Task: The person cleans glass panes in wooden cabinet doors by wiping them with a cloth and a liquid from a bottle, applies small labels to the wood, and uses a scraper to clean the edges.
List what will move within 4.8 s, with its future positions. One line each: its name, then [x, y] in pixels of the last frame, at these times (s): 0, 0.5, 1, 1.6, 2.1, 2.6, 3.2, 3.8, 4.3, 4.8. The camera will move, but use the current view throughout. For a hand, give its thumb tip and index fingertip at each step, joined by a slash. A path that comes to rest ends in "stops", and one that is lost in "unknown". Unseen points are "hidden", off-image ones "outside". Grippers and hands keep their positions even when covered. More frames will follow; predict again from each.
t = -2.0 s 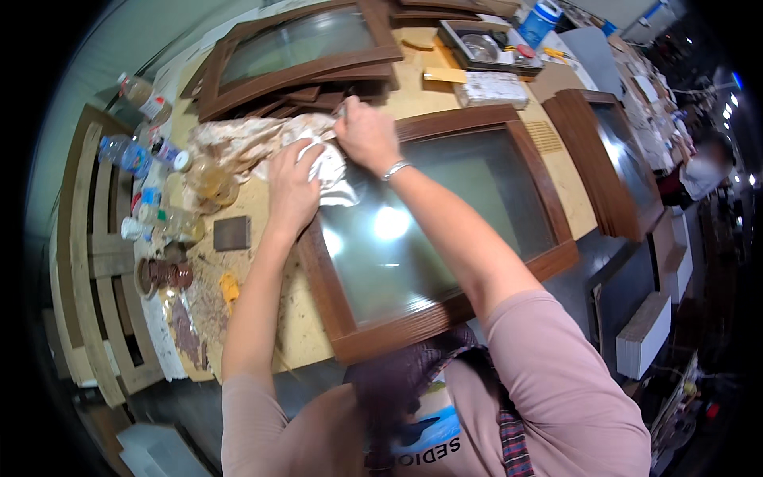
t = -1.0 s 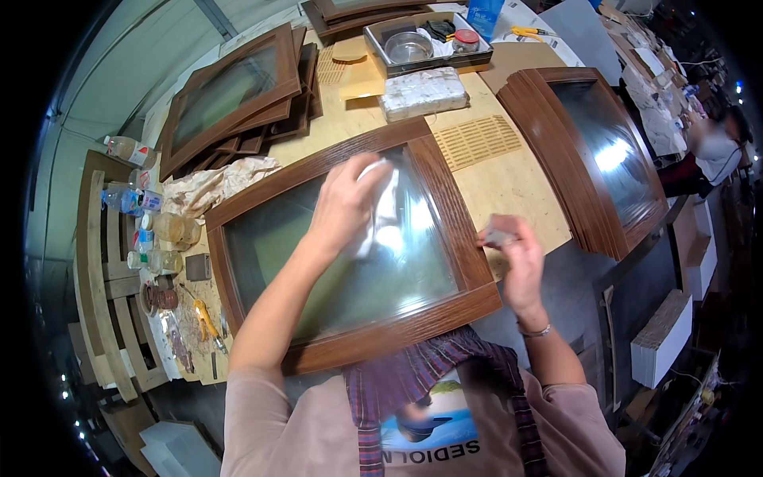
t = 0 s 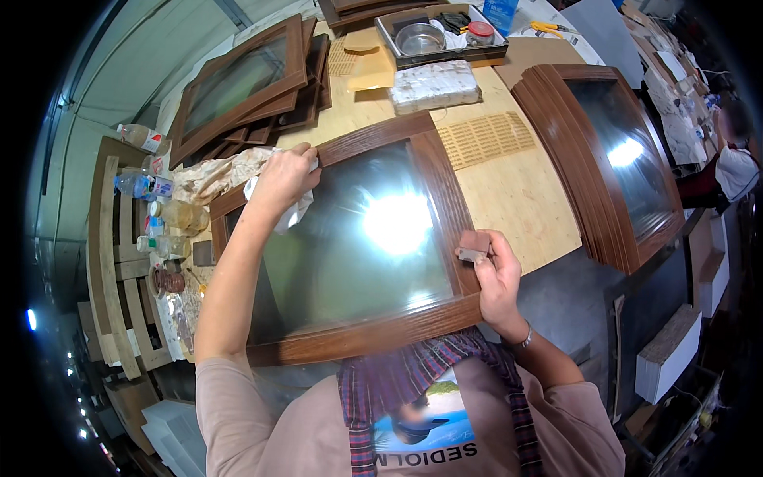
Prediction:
white wiping cloth: [286, 205] [291, 203] [391, 154] [328, 236] [308, 239] [305, 235] [304, 251] [470, 306] [352, 226] [330, 261]
small gray-brown sanding block: [472, 246] [477, 243] [475, 246] [487, 227] [454, 144] [442, 103] [506, 309] [516, 321] [498, 311] [360, 335]
left hand: [314, 172]/[310, 159] [323, 166]/[310, 159] [449, 155]/[454, 133] [358, 255]/[373, 239] [354, 250]/[359, 237] [354, 248]/[358, 238] [345, 240]/[354, 230] [444, 292]/[473, 283] [330, 239]/[346, 222] [326, 340]/[341, 331]
right hand: [477, 256]/[470, 236] [481, 256]/[472, 234] [482, 255]/[471, 237] [492, 238]/[479, 217] [468, 137]/[455, 127] [436, 110]/[435, 94] [511, 319]/[501, 298] [510, 331]/[524, 308] [493, 315]/[509, 303] [363, 345]/[368, 320]

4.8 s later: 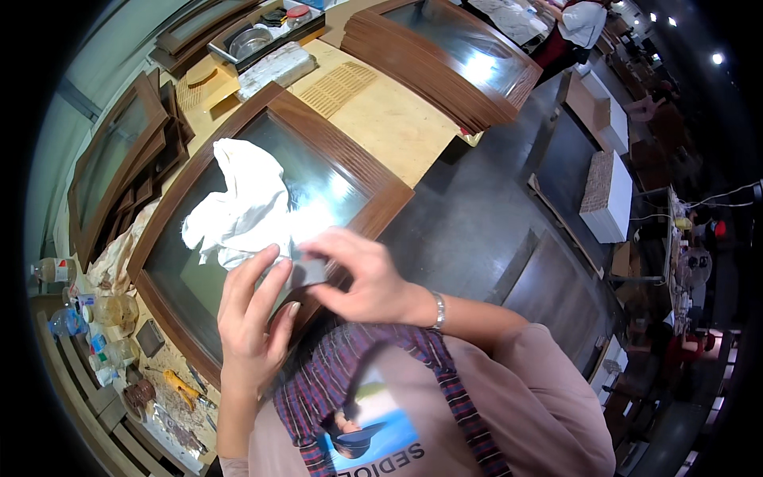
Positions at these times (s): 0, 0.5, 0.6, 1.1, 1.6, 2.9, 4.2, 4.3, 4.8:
white wiping cloth: [242, 205] [221, 236] [221, 237] [302, 283] [327, 273] [194, 385] [159, 280] [157, 279] [158, 288]
wooden cabinet door with glass pane: [265, 227] [265, 227] [265, 227] [255, 241] [250, 238] [250, 241] [255, 222] stops
small gray-brown sanding block: [306, 273] [163, 379] [174, 386] hidden hidden hidden hidden hidden hidden
left hand: [279, 297]/[283, 266] [167, 380]/[155, 374] [175, 387]/[164, 381] [213, 299]/[193, 267] [320, 292]/[324, 242] [185, 389]/[170, 378] [179, 285]/[168, 269] [179, 291]/[167, 274] [178, 301]/[164, 287]
right hand: [316, 285]/[304, 249] [266, 228]/[232, 183] [253, 234]/[222, 195] [345, 288]/[320, 287] [337, 266]/[322, 239] [337, 165]/[353, 154] [342, 126]/[349, 132] [330, 106]/[334, 108] [243, 89]/[244, 87]

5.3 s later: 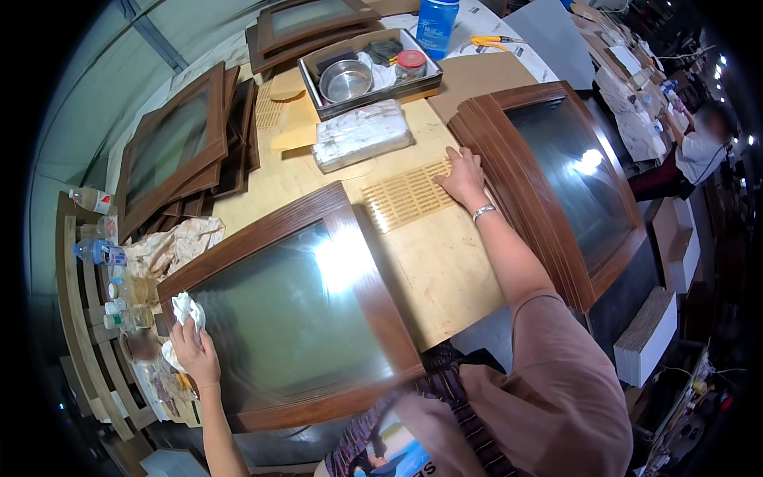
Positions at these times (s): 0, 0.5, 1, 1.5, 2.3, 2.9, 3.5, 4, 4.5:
yellow sheet of printed labels: [409, 197] [442, 197] [347, 424] [361, 439] [432, 433] [403, 387] outside [453, 465] [462, 435]
left hand: [198, 334]/[190, 318] [199, 324]/[190, 310] [332, 352]/[330, 332] [347, 391]/[316, 334] [403, 385]/[378, 290] [358, 310]/[366, 301] [397, 414]/[415, 413] [419, 383]/[436, 393] [418, 348]/[436, 347]
right hand: [441, 177]/[453, 146] [463, 174]/[467, 141] [374, 387]/[350, 339] [404, 396]/[399, 352] [472, 345]/[511, 259] [445, 377]/[430, 359] [487, 427]/[482, 412] [446, 390]/[441, 373] [445, 333]/[441, 344]

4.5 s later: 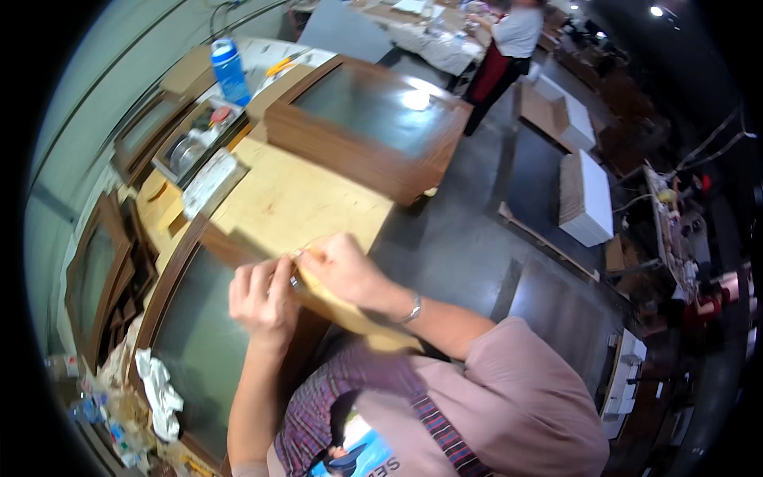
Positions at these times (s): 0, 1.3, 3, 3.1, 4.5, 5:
yellow sheet of printed labels: [352, 312] [346, 300] [361, 283] [362, 283] [379, 271] [385, 272]
small clear label: hidden [309, 263] [257, 317] [259, 321] [271, 308] [280, 323]
left hand: [283, 271]/[287, 256] [305, 274]/[303, 266] [257, 316]/[252, 318] [261, 319]/[256, 321] [267, 312]/[265, 317] [278, 331]/[275, 334]
right hand: [300, 252]/[311, 267] [312, 259]/[309, 269] [344, 225]/[342, 239] [350, 221]/[347, 234] [370, 215]/[372, 234] [374, 217]/[373, 232]

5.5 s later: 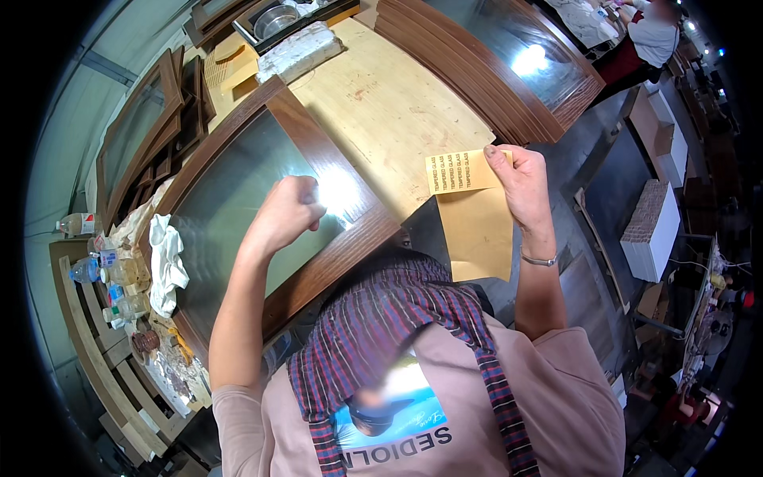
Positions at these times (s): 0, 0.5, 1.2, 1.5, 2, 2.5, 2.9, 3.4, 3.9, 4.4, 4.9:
white wiping cloth: [166, 265] [166, 265] [166, 265] [166, 265] [167, 271] [177, 221] [190, 229] [248, 260] stops
wooden cabinet door with glass pane: [262, 212] [262, 212] [262, 212] [262, 212] [255, 224] [259, 218] [254, 219] [247, 230] [246, 229] [255, 221] [253, 218]
yellow sheet of printed labels: [471, 212] [468, 206] [464, 136] [354, 40] [350, 72] stops
small clear label: [325, 203] [332, 204] [343, 206] [347, 207] [355, 209] hidden hidden hidden hidden hidden hidden
thin dark metal scraper blade: hidden hidden hidden hidden [193, 344] [193, 344] [193, 344] [193, 344] [203, 332] [182, 198] [206, 164]
left hand: [319, 207]/[315, 211] [323, 202]/[314, 200] [329, 231]/[331, 213] [341, 241]/[336, 235] [203, 258]/[183, 239] [177, 229]/[178, 213] [194, 260]/[194, 249] [191, 351]/[189, 348] [207, 336]/[203, 335] [180, 222]/[180, 203] [200, 181]/[205, 161]
right hand: [486, 146]/[476, 160] [480, 144]/[471, 160] [484, 70]/[478, 84] [369, 41]/[370, 28] [307, 128]/[317, 112] [308, 131]/[327, 118] [310, 119]/[331, 114] [322, 108]/[329, 99] [310, 118]/[329, 106] [313, 124]/[333, 109] [313, 125]/[333, 111]

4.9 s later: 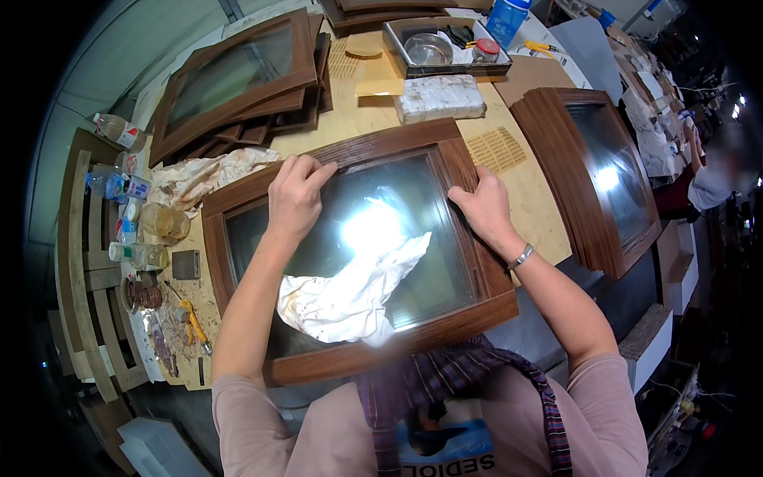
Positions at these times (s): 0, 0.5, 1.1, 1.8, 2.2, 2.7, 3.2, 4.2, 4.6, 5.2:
thin dark metal scraper blade: [335, 171] [336, 169] [332, 172] [331, 172] [336, 168] [335, 170] [335, 169] [360, 166] [346, 167] [329, 172]
left hand: [313, 182]/[332, 165] [312, 181]/[330, 167] [315, 177]/[327, 167] [318, 175]/[326, 167] [317, 175]/[330, 166] [315, 179]/[330, 167] [319, 178]/[329, 168] [339, 178]/[353, 165] [325, 179]/[338, 168] [301, 190]/[314, 175]

